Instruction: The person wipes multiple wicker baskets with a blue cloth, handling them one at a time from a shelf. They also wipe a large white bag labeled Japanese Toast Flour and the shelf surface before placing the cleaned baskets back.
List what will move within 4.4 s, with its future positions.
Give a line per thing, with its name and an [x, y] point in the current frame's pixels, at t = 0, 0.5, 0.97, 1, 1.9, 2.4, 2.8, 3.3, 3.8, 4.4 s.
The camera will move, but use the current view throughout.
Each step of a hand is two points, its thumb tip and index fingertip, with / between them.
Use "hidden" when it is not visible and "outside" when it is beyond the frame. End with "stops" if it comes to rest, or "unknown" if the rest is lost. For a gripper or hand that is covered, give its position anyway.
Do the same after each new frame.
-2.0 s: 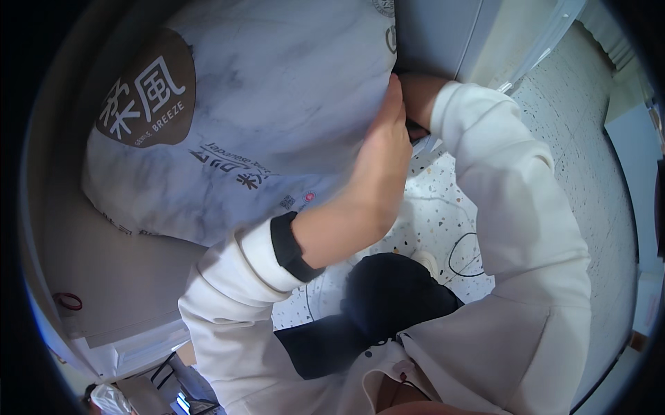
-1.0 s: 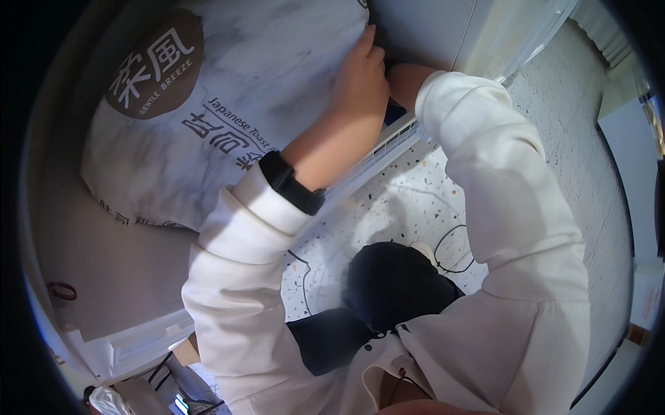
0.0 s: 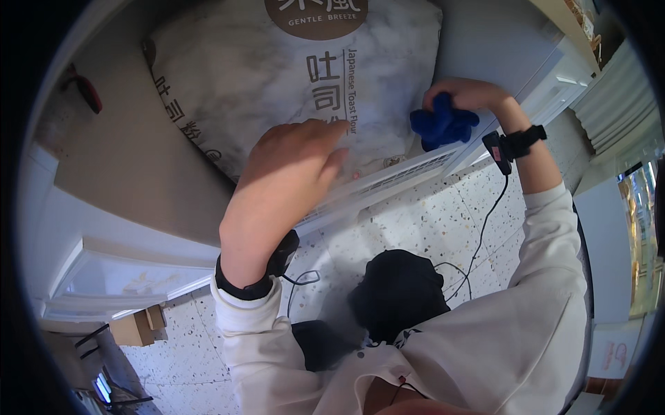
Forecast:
blue cloth: [444, 122] [393, 162] [378, 99] [373, 77] [254, 39] [301, 175] [251, 53] [330, 7] [278, 178] [302, 78]
left hand: [338, 156]/[343, 123] [351, 161]/[351, 144] [289, 141]/[268, 98] [267, 133]/[234, 93] [214, 121]/[187, 112] [208, 129]/[187, 122] [216, 135]/[195, 127] [218, 136]/[199, 131] [207, 147]/[205, 126] [217, 136]/[224, 133]
right hand: [442, 110]/[434, 111] [428, 153]/[414, 146] [356, 126]/[363, 85] [350, 109]/[356, 67] [286, 57]/[251, 32] [329, 169]/[296, 162] [289, 64]/[252, 39] [351, 30]/outside [310, 172]/[274, 178] [348, 84]/[306, 73]

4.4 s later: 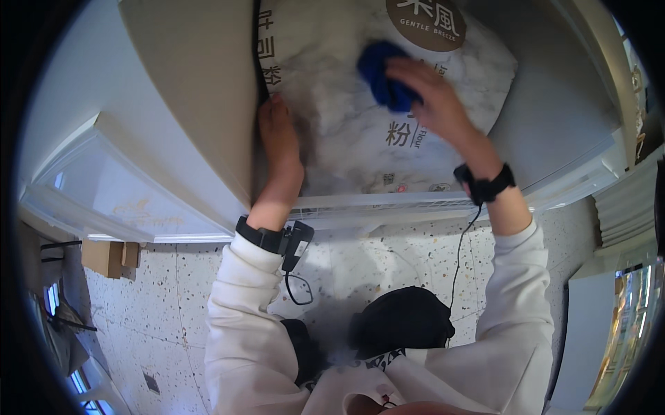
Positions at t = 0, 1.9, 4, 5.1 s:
blue cloth: [387, 75] [496, 187] hidden hidden
large white Japanese Toast Flour bag: [378, 91] [387, 106] hidden hidden
left hand: [279, 95]/[284, 97] [287, 145]/[277, 117] [172, 322]/[175, 304] unknown
right hand: [425, 99]/[394, 71] [511, 191]/[503, 180] [558, 312]/[520, 304] unknown

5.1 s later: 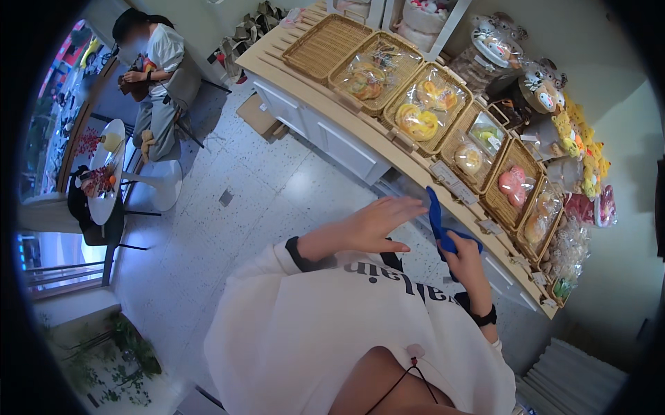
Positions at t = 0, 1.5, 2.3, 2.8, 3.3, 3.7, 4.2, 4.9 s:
blue cloth: [445, 230] [362, 168] [305, 106] [304, 105] [335, 132] [305, 107] [361, 145] [424, 219]
left hand: [410, 245]/[420, 216] [263, 112]/[270, 116] [255, 77]/[260, 80] [266, 68]/[268, 71] [267, 68]/[270, 71] [264, 69]/[270, 70] [262, 78]/[267, 79] [264, 82]/[270, 84]
right hand: [441, 245]/[444, 240] [348, 172]/[354, 169] [281, 104]/[292, 104] [293, 104]/[294, 99] [317, 136]/[324, 137] [286, 109]/[289, 105] [343, 150]/[344, 144] [426, 223]/[427, 218]

